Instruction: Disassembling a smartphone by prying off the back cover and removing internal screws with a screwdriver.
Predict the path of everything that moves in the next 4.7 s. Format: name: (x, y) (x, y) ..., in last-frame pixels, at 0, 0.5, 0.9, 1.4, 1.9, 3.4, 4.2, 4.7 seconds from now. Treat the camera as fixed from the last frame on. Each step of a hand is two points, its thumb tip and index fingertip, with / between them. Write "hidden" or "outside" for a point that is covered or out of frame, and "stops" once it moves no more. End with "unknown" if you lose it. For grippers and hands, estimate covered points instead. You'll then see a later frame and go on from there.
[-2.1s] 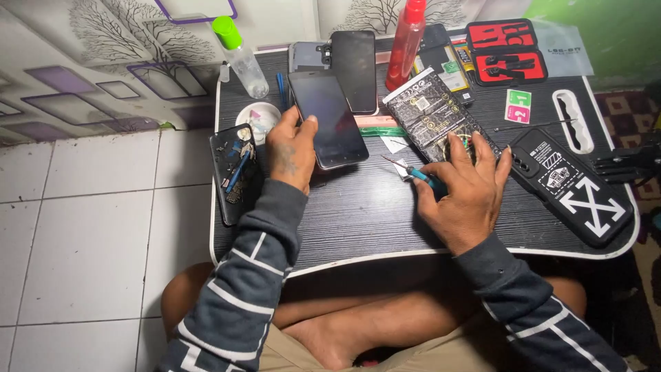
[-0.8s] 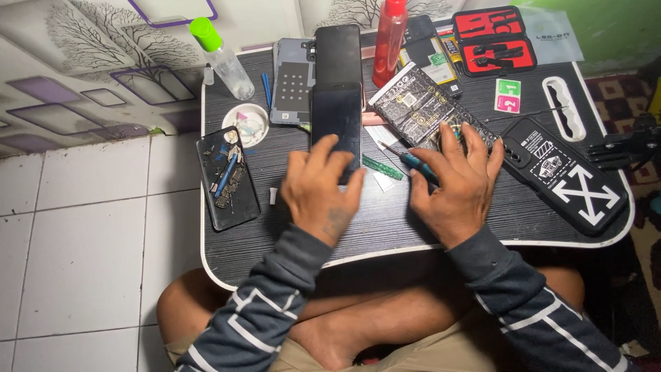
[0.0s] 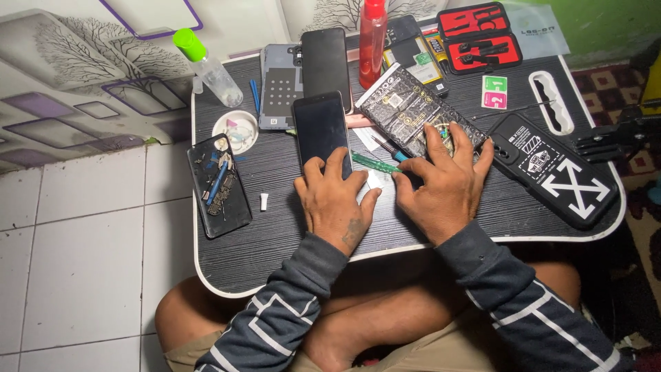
black smartphone: (321, 137) (321, 146) (321, 146) (321, 146) (321, 146) (319, 146) (353, 164) (350, 166)
small silver SIM tray: (373, 182) (377, 192) (380, 210) (378, 210) hidden (268, 148) (261, 148) (260, 155)
left hand: (376, 193)/(364, 180) (378, 206)/(366, 193) (386, 226)/(371, 209) (381, 224)/(369, 208) (383, 205)/(377, 207) (295, 161)/(278, 144) (297, 171)/(297, 164) (295, 173)/(298, 168)
right hand: (397, 174)/(405, 169) (400, 174)/(408, 170) (400, 173)/(408, 170) (396, 175)/(404, 167) (394, 175)/(403, 156) (334, 138)/(335, 99) (358, 147)/(339, 125) (354, 151)/(335, 125)

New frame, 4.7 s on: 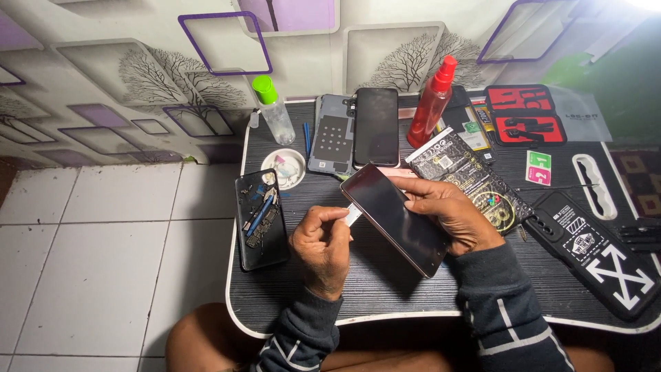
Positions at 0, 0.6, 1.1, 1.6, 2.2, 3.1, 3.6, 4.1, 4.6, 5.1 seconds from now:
black smartphone: (397, 219) (395, 219) (392, 216) (390, 217) (386, 219) (389, 223) (394, 225) (397, 227) (401, 231) (387, 209)
small silver SIM tray: (352, 215) (350, 211) (346, 206) (345, 205) (342, 204) hidden hidden hidden hidden hidden
left hand: (342, 218)/(347, 214) (344, 212)/(338, 207) (339, 207)/(342, 202) (340, 203)/(341, 204) (339, 202)/(338, 204) (352, 209)/(348, 199) (356, 210)/(350, 201) (344, 218)/(349, 204) (341, 221)/(354, 202) (366, 213)/(360, 191)
right hand: (402, 205)/(384, 176) (401, 205)/(385, 171) (402, 203)/(392, 170) (396, 205)/(388, 169) (394, 206)/(386, 171) (392, 211)/(377, 183) (398, 213)/(380, 188) (403, 215)/(380, 192) (405, 217)/(380, 192) (397, 202)/(402, 159)

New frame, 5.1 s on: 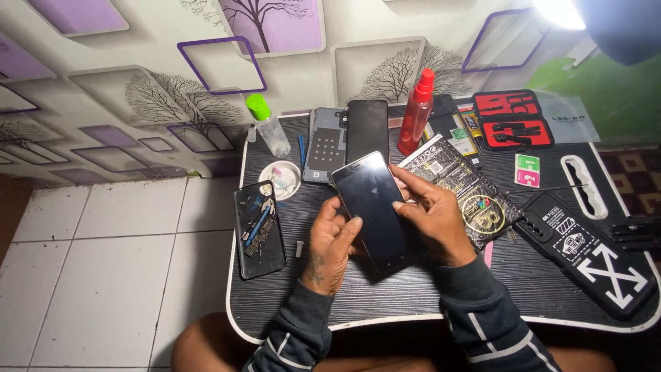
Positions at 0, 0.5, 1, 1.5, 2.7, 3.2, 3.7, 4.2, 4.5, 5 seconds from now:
black smartphone: (378, 214) (402, 233) (395, 220) (340, 176) (322, 133) stops
black and gold screen protector package: (460, 190) (460, 190) (460, 190) (460, 190) (476, 185) (513, 130) (492, 111) (493, 133) stops
left hand: (359, 218)/(354, 197) (379, 257)/(372, 222) (379, 243)/(375, 212) (328, 199)/(325, 177) (312, 142)/(299, 141) (326, 157)/(316, 142) (372, 179)/(376, 179) (396, 197)/(393, 198) stops
right hand: (389, 207)/(392, 166) (397, 211)/(373, 178) (398, 196)/(397, 156) (417, 198)/(431, 153) (500, 188)/(508, 145) (542, 135)/(549, 109) (476, 140)/(479, 120) (465, 147)/(467, 121) (467, 144)/(476, 107) (465, 140)/(489, 101)

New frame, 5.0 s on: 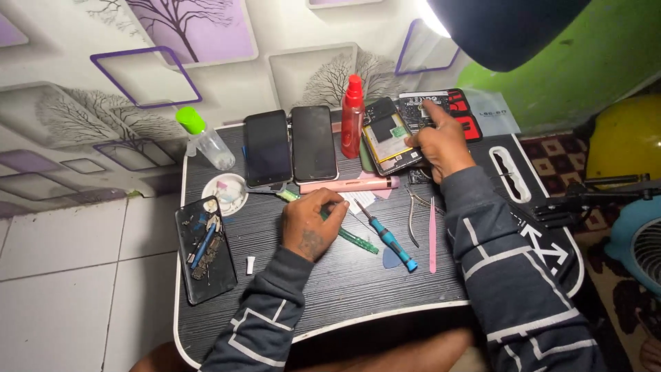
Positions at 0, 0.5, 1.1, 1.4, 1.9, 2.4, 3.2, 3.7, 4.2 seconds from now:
opened smartphone with exposed battery: (390, 137) (410, 188) (309, 249) (305, 263) (318, 270) (331, 271) (333, 271) stops
blue precision screwdriver: (388, 240) (388, 240) (388, 240) (388, 240) (383, 235) (384, 232) (415, 214) (367, 192) (380, 173)
left hand: (344, 203)/(342, 203) (337, 198)/(339, 197) (288, 227)/(280, 216) (284, 245)/(275, 234) (295, 257)/(268, 221) (315, 265)/(303, 229) (304, 245)/(302, 232) (313, 217)/(313, 219) (317, 221)/(314, 206)
right hand: (405, 139)/(423, 100) (437, 200)/(466, 148) (394, 228)/(393, 192) (415, 220)/(413, 210) (384, 250)/(380, 229) (394, 244)/(379, 225) (421, 222)/(421, 208) (378, 180)/(383, 162) (377, 163)/(407, 126)

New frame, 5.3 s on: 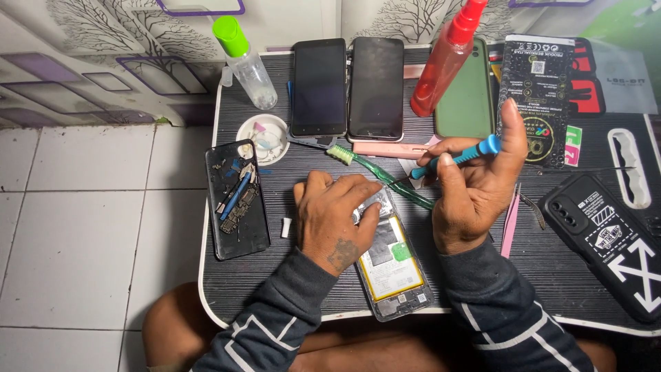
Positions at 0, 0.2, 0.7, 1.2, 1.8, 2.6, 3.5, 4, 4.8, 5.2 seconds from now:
blue precision screwdriver: (449, 161) (443, 164) (437, 167) (407, 172) (404, 165) (398, 166) (406, 170) (415, 169) stops
right hand: (446, 157)/(511, 105) (438, 159)/(494, 112) (429, 161)/(475, 117) (396, 165)/(411, 141) (390, 163)/(394, 143) (379, 163)/(378, 135) (393, 168)/(393, 145) (406, 164)/(409, 132) (413, 166)/(442, 111) (406, 164)/(412, 140)

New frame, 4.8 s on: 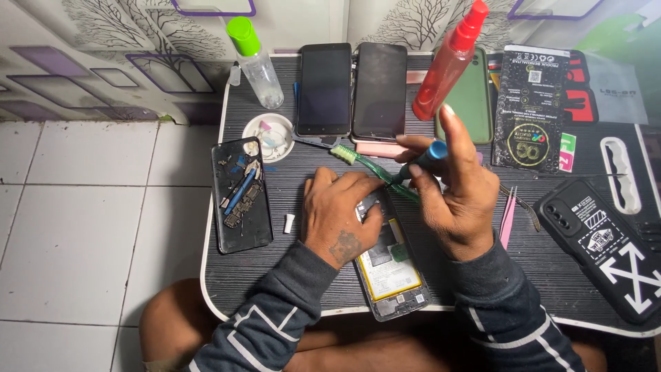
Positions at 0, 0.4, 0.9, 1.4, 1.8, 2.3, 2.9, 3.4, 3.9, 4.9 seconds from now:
right hand: (416, 164)/(446, 111) (410, 162)/(417, 138) (404, 164)/(416, 140) (412, 164)/(413, 141) (422, 157)/(441, 117) (406, 167)/(414, 142) (413, 162)/(418, 138) (417, 161)/(426, 137) stops

